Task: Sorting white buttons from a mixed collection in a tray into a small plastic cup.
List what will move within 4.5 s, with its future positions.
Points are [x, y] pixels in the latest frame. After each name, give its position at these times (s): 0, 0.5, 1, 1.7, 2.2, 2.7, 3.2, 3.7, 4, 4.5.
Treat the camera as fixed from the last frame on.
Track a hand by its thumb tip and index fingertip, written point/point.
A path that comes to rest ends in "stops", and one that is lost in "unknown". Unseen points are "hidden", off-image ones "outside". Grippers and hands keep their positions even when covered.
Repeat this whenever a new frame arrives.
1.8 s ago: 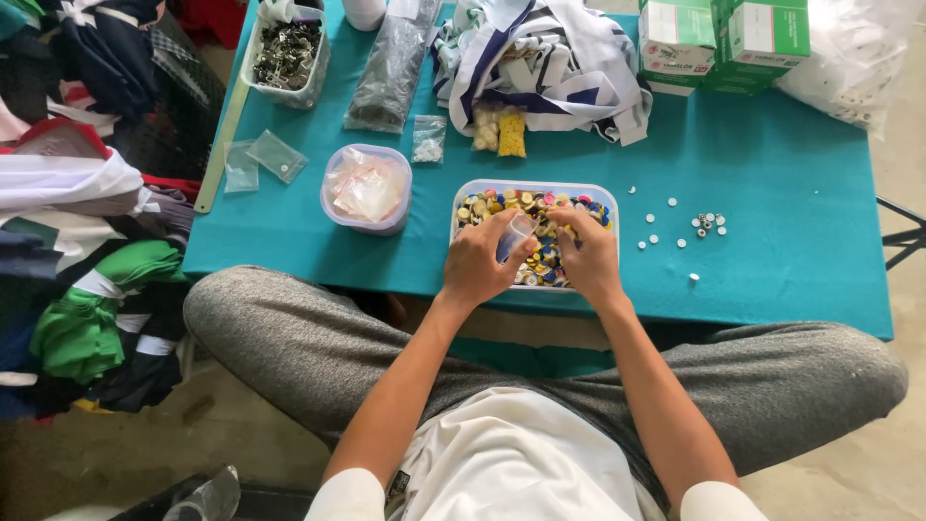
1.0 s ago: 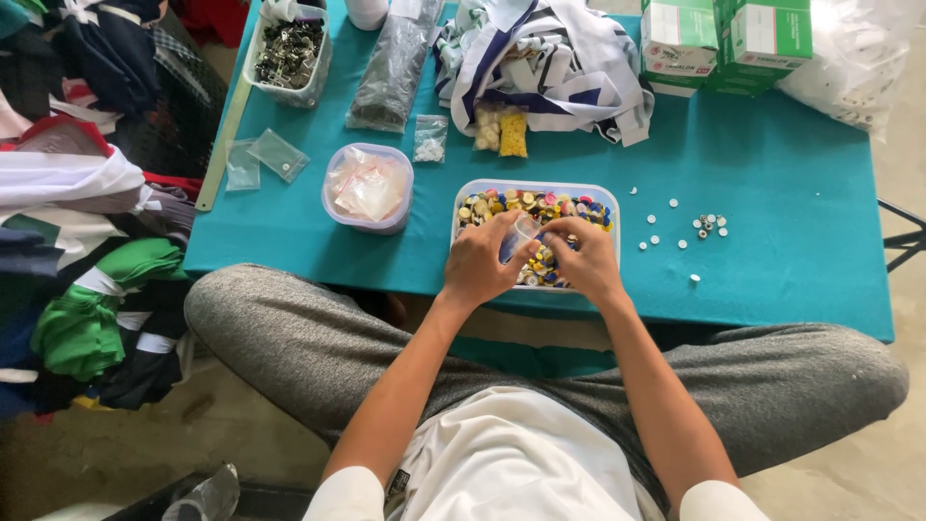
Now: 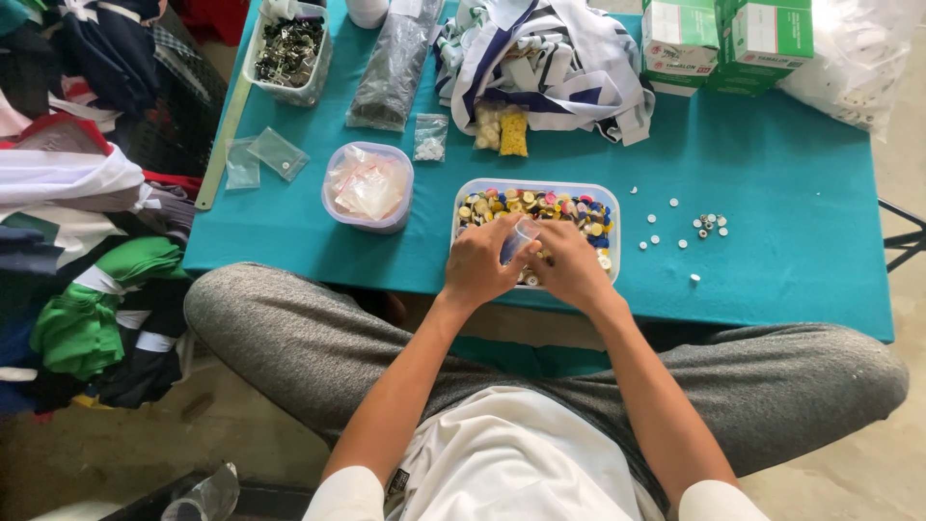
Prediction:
right hand: [526, 256]/[522, 233] [528, 260]/[528, 247] [538, 243]/[536, 240] [565, 222]/[550, 209] [559, 223]/[549, 212] [540, 245]/[545, 246] [543, 243]/[537, 238] [549, 229]/[554, 220] [546, 230]/[543, 222] [548, 226]/[544, 222]

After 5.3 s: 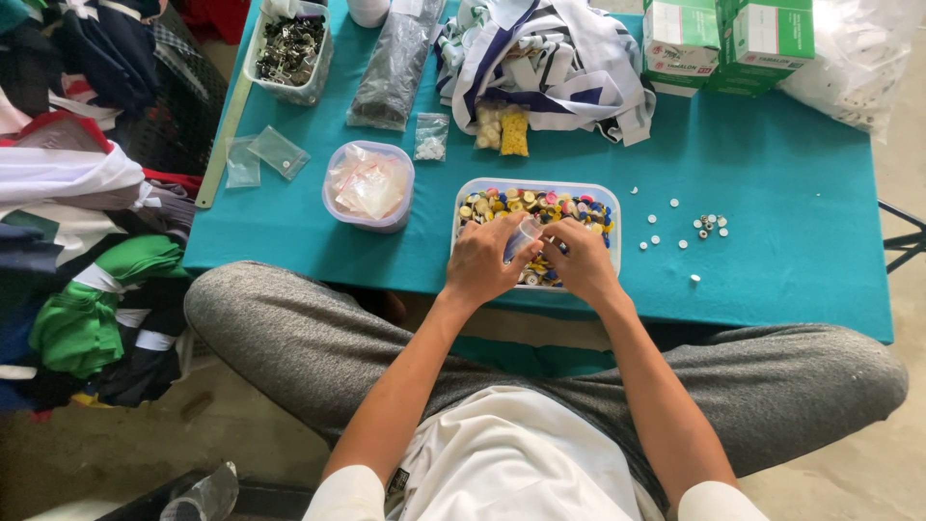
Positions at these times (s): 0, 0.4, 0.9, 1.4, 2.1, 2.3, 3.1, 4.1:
small clear plastic zip bag with blue buttons: [521, 239] [521, 238] [521, 238] [522, 238] [524, 243] [524, 242] [525, 228] [512, 221]
left hand: [541, 245]/[531, 215] [542, 246]/[530, 214] [541, 246]/[530, 214] [541, 245]/[529, 214] [542, 252]/[535, 219] [544, 253]/[537, 217] [533, 248]/[525, 227] [536, 244]/[513, 228]
right hand: [539, 243]/[540, 242] [557, 222]/[552, 212] [569, 224]/[559, 210] [561, 237]/[555, 218] [545, 238]/[549, 226] [540, 242]/[543, 232] [552, 228]/[551, 201] [543, 237]/[535, 222]

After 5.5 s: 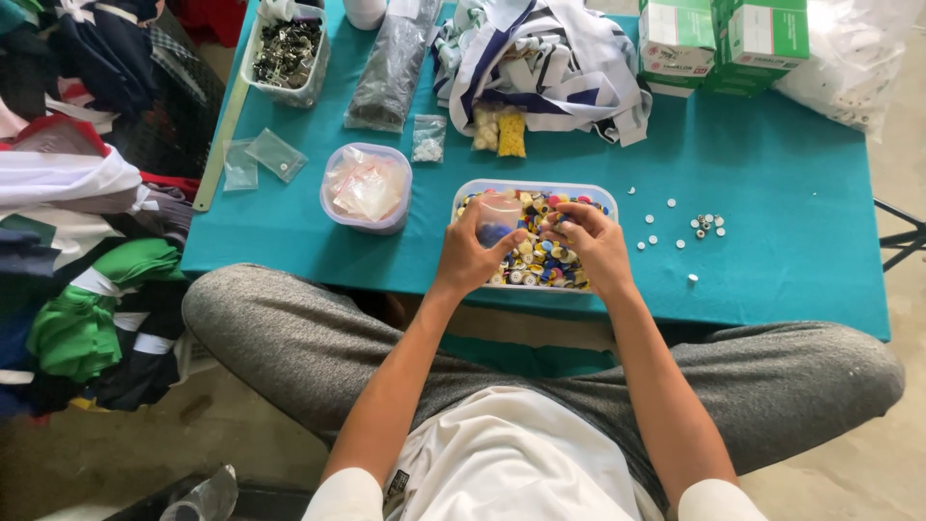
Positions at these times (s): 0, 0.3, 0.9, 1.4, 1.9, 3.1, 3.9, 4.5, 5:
small clear plastic zip bag with blue buttons: [498, 221] [498, 229] [513, 242] [518, 248] [510, 235] stops
left hand: [533, 235]/[502, 208] [530, 234]/[507, 215] [539, 253]/[528, 218] [538, 256]/[530, 227] [529, 243]/[518, 213] [530, 241]/[520, 216] stops
right hand: [561, 221]/[557, 205] [551, 230]/[543, 221] [548, 228]/[547, 222] [542, 233]/[537, 232] [531, 250]/[530, 240] [559, 243]/[542, 217] [537, 254]/[521, 232] [561, 222]/[557, 207] [555, 228]/[557, 212]

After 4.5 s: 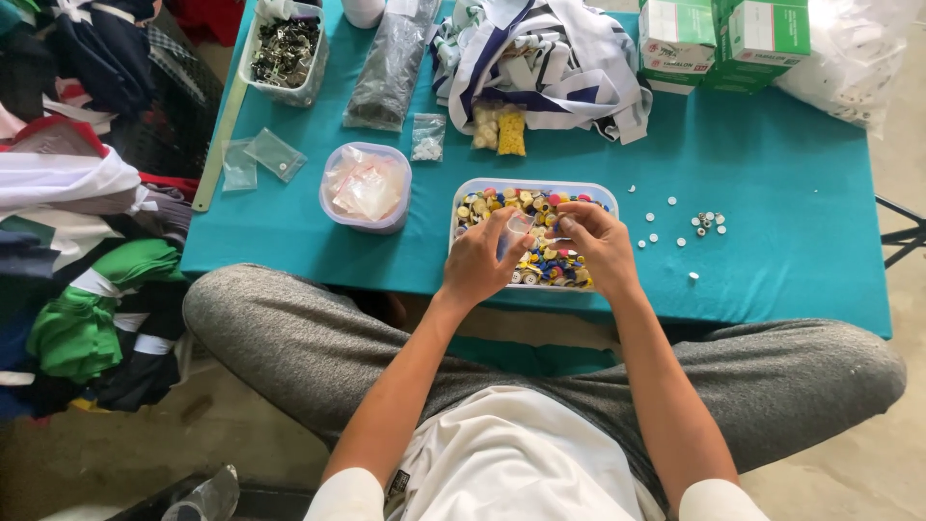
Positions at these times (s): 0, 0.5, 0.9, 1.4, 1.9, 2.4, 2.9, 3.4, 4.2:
right hand: [563, 221]/[559, 206] [557, 226]/[558, 210] [536, 233]/[535, 221] [550, 257]/[544, 241] [533, 276]/[537, 231] [535, 243]/[531, 213] [553, 248]/[540, 216] [566, 232]/[550, 212] [567, 226]/[546, 213]

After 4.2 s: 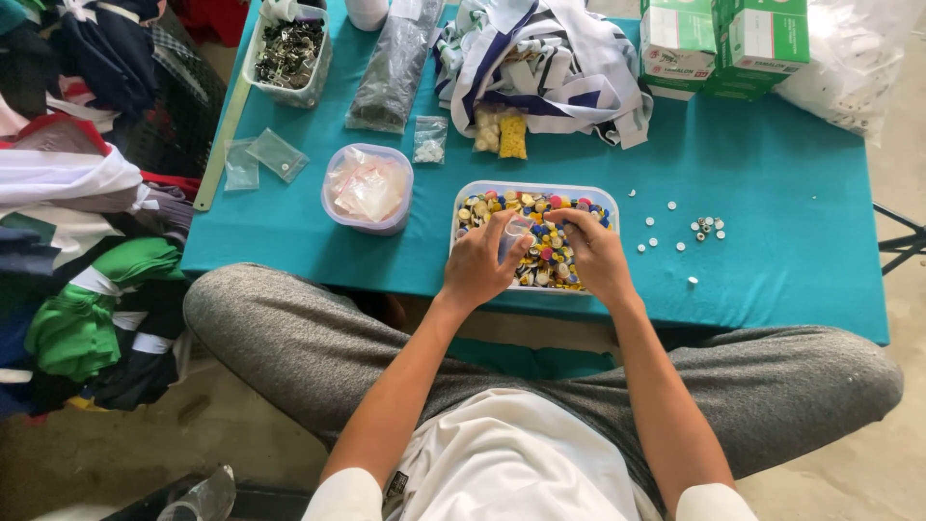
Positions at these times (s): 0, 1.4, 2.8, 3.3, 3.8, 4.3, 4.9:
small clear plastic zip bag with blue buttons: [514, 236] [519, 243] [519, 243] [518, 243] [523, 247] [518, 237] [506, 217]
left hand: [530, 240]/[521, 218] [536, 248]/[527, 228] [533, 246]/[528, 226] [534, 247]/[527, 226] [542, 255]/[535, 225] [539, 250]/[528, 216] [524, 232]/[502, 213]
right hand: [568, 226]/[547, 213] [547, 247]/[547, 234] [546, 244]/[542, 229] [545, 235]/[544, 221] [547, 234]/[548, 225] [566, 227]/[558, 214] [543, 248]/[529, 223]

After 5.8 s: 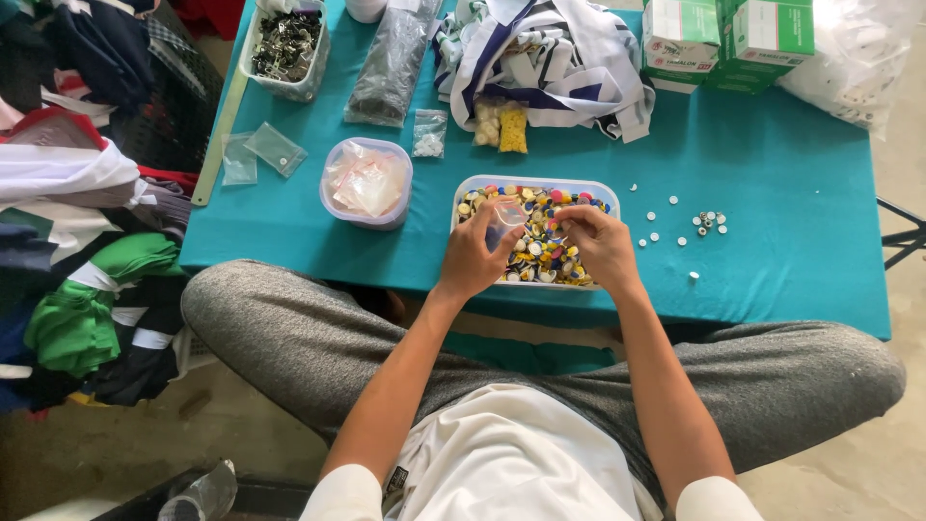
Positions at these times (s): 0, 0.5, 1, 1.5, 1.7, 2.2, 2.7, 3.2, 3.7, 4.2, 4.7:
small clear plastic zip bag with blue buttons: [505, 223] [506, 224] [508, 224] [511, 227] [514, 231] [517, 241] stops
left hand: [526, 227]/[517, 201] [527, 230]/[519, 204] [527, 229]/[520, 205] [533, 235]/[524, 209] [540, 241]/[528, 217] [544, 249]/[529, 238] [535, 247]/[527, 230] [541, 251]/[534, 229] [537, 248]/[521, 243] [539, 254]/[522, 246] [546, 264]/[536, 226]
right hand: [566, 224]/[555, 216] [557, 234]/[549, 222] [552, 240]/[548, 228] [546, 235]/[553, 228] [544, 229]/[546, 218] [531, 244]/[531, 233] [544, 229]/[540, 220] [551, 226]/[547, 221] [547, 232]/[542, 226] [546, 230]/[543, 227] [536, 231]/[545, 232]

